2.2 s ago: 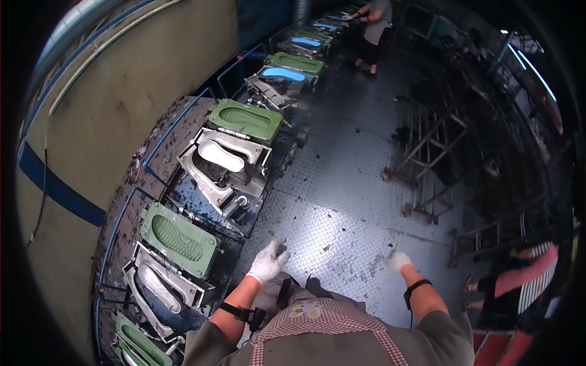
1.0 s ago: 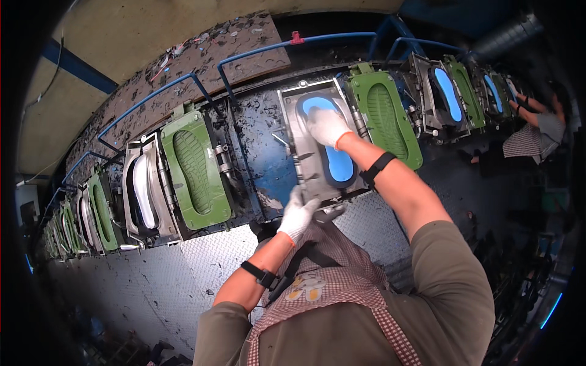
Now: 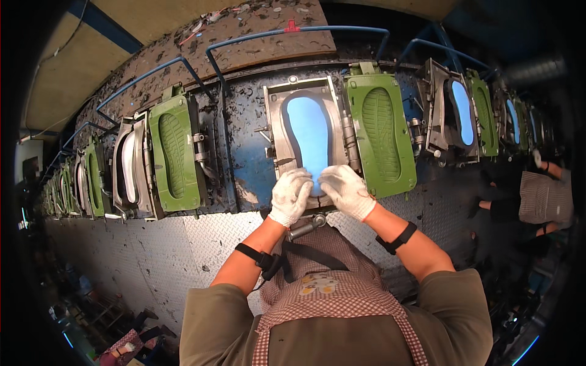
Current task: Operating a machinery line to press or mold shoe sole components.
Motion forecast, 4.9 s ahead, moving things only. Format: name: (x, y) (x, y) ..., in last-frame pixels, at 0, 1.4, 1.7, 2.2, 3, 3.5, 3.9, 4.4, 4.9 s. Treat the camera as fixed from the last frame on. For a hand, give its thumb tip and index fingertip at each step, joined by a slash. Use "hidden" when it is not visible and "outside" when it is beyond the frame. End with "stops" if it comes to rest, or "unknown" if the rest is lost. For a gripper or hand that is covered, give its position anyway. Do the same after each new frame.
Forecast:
blue insole with dark rim: (462, 112) (462, 112) (462, 112) (462, 112) (468, 113) (472, 111) (473, 105) (470, 114) (465, 108)
hinged metal mold frame: (438, 110) (438, 110) (438, 110) (438, 110) (451, 113) (456, 112) stops
metal clamp lever: (305, 228) (337, 224) (337, 221) (327, 223) (327, 223) (327, 223) (327, 223) (327, 223) hidden
left hand: (312, 186)/(311, 179) (299, 153)/(301, 130) (241, 133)/(264, 135) (240, 164)/(248, 163) (449, 153)/(427, 139) (460, 148)/(454, 125) (466, 141)/(466, 133) (468, 149)/(472, 139) (472, 151)/(474, 136)
right hand: (325, 185)/(327, 178) (339, 226)/(340, 221) (342, 229)/(339, 217) (440, 158)/(441, 152) (453, 99)/(452, 95) (461, 122)/(462, 107) (470, 136)/(469, 133) (455, 89)/(457, 85) (463, 184)/(465, 186)

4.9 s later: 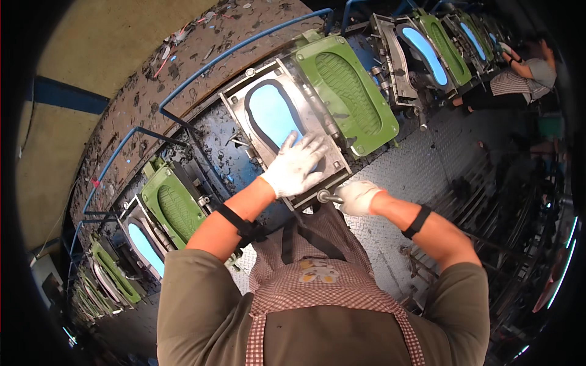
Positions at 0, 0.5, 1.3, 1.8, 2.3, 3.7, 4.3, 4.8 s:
blue insole with dark rim: (425, 55) (425, 55) (428, 51) (427, 56) (441, 51) (431, 53) (437, 53) (437, 53)
hinged metal mold frame: (396, 62) (396, 62) (396, 62) (403, 57) (417, 61) (438, 51) stops
metal clamp lever: (334, 198) (331, 192) (343, 190) (343, 190) (343, 190) hidden hidden hidden
metal clamp lever: (421, 119) (421, 119) (421, 119) (421, 119) (421, 119) (453, 111) (464, 97) (468, 102)
left hand: (320, 175)/(324, 145) (228, 155)/(244, 152) (444, 141)/(446, 123) (407, 92)/(385, 87) (423, 84)/(405, 89) (444, 90)/(447, 74) (369, 92)/(372, 99) (435, 45)/(422, 39)
right hand: (337, 209)/(342, 209) (340, 196)/(337, 189) (409, 54)/(410, 46) (408, 40)/(405, 45) (426, 50)/(423, 35) (454, 116)/(455, 116) (465, 98)/(461, 93) (503, 71)/(501, 70)

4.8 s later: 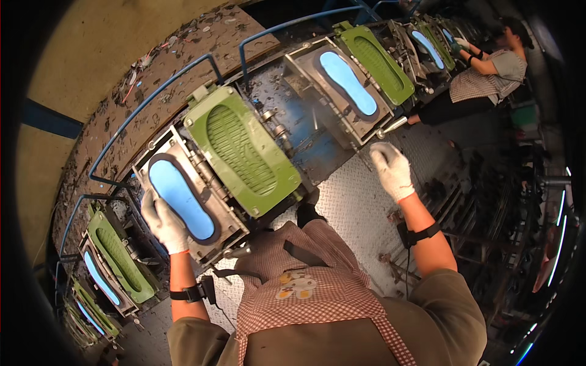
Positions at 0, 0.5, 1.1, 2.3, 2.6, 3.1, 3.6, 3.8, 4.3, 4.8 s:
blue insole with dark rim: (428, 48) (428, 48) (428, 48) (416, 47) (418, 53) (419, 54) (413, 55) (411, 55) (415, 54) (416, 51)
metal clamp lever: (392, 127) (383, 133) (383, 137) (380, 130) stops
left hand: (164, 198)/(155, 190) (378, 109)/(379, 94) (355, 68)/(340, 55) (411, 78)/(404, 67) (417, 73)/(407, 68) (428, 82)/(410, 79) (426, 77)/(411, 69) (425, 77)/(412, 68) (428, 76)/(427, 65) (428, 67)/(427, 64)
right hand: (375, 153)/(375, 148) (398, 128)/(397, 122) (392, 131)/(390, 127) (413, 39)/(411, 43) (409, 40)/(407, 42) (418, 31)/(415, 29) (420, 55)/(414, 45) (413, 43)/(407, 36) (401, 34)/(396, 33) (413, 50)/(410, 41)

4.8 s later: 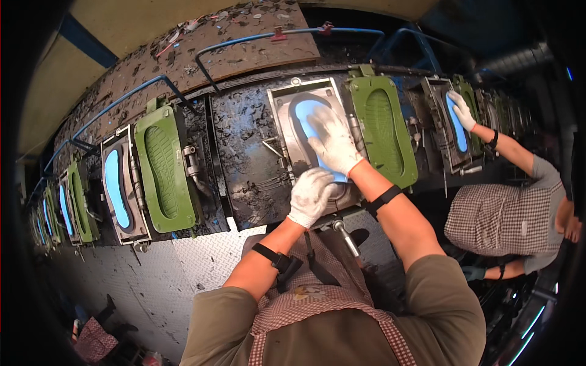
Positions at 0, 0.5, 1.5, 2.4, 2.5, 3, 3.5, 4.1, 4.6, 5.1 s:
blue insole with dark rim: (319, 142) (323, 144) (331, 146) (320, 147) stops
metal clamp lever: (347, 239) (347, 239) (347, 239) (355, 225) (353, 228) (353, 235) (352, 233) (343, 224) (348, 230) (348, 230)
left hand: (331, 184)/(331, 176) (323, 181)/(318, 176) (342, 201)/(348, 187) (242, 134)/(243, 133) (239, 140)/(252, 141) (324, 166)/(324, 151) (324, 159)/(324, 147) (252, 246)/(252, 238) (333, 189)/(336, 173) (333, 190)/(333, 176)
right hand: (316, 138)/(314, 118) (333, 172)/(335, 169) (332, 111)/(340, 97) (354, 229)/(352, 222) (348, 233)/(349, 223) (346, 246)/(349, 238) (352, 244)/(354, 234) (344, 228)/(348, 221) (343, 169)/(345, 169) (346, 174)/(346, 173)

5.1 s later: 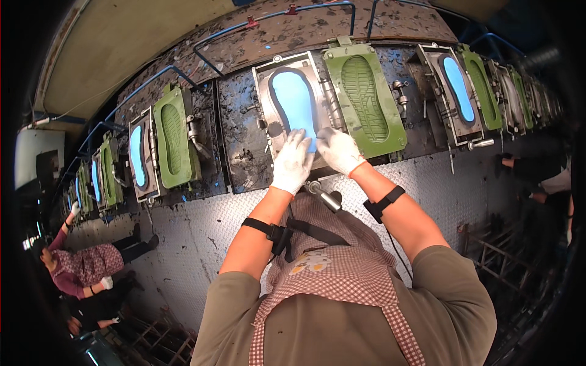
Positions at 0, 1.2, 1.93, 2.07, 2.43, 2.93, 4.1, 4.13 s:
left hand: (309, 153)/(308, 139) (273, 83)/(267, 74) (270, 181)/(264, 170) (287, 166)/(277, 157) (315, 136)/(309, 118) (261, 139)/(265, 136) (463, 120)/(467, 105) (463, 120)/(466, 106)
right hand: (323, 138)/(326, 138) (355, 175)/(354, 165) (359, 246)/(352, 240) (378, 189)/(371, 186) (342, 150)/(338, 151) (374, 148)/(370, 148) (473, 148)/(472, 146) (473, 147)/(472, 146)

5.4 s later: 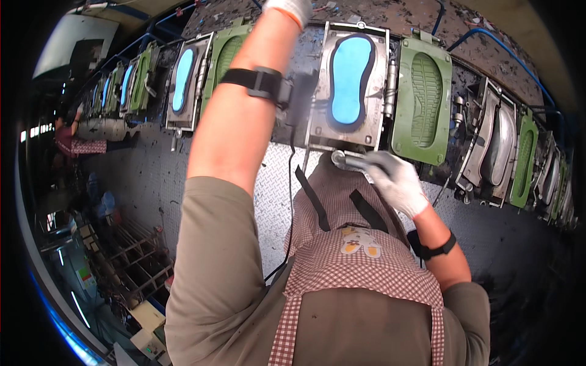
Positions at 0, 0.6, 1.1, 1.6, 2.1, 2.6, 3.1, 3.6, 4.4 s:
left hand: outside (506, 34)/(484, 25) (560, 143)/(547, 123) (569, 167)/(559, 150) (568, 188)/(561, 175) (569, 189)/(563, 177) (568, 202)/(561, 188) (507, 151)/(501, 142) (431, 211)/(428, 211)
right hand: (365, 174)/(363, 160) (349, 300)/(338, 295) (385, 317)/(367, 314) (378, 291)/(364, 294) (423, 279)/(409, 284) (438, 303)/(421, 310) (474, 313)/(456, 319) (514, 237)/(508, 233) (472, 296)/(471, 293)

